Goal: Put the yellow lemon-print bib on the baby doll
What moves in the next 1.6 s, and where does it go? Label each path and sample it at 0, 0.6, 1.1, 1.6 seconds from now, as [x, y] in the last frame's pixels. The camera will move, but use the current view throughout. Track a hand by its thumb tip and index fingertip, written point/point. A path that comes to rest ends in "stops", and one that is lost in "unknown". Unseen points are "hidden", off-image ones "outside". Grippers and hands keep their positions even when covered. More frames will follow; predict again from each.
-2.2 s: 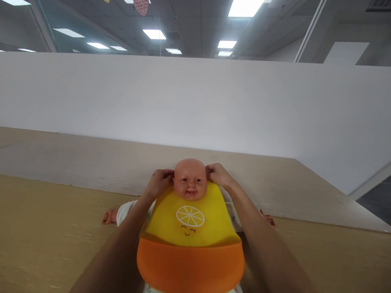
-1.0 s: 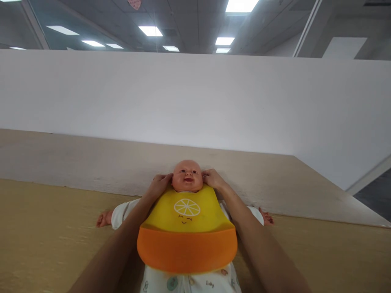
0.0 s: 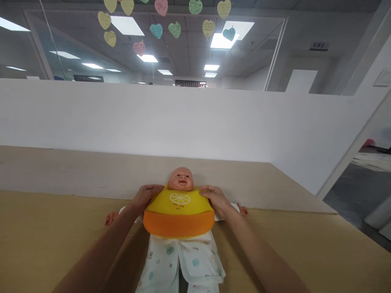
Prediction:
left hand: [165, 191]/[165, 190] [159, 191]/[160, 190] [139, 219]/[146, 207] [138, 212]/[143, 204]
right hand: [199, 195]/[198, 190] [198, 194]/[196, 192] [217, 209]/[213, 202] [224, 213]/[219, 207]

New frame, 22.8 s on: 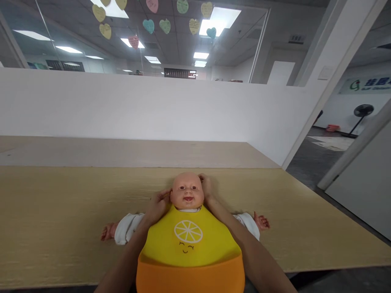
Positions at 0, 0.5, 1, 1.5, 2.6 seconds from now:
yellow lemon-print bib with orange pocket: [189, 252] [189, 250] [189, 249] [190, 246] [223, 222]
right hand: [198, 180]/[195, 181] [199, 183]/[199, 183] [200, 184]/[199, 183] [211, 171]/[210, 168] [234, 146]/[236, 145]

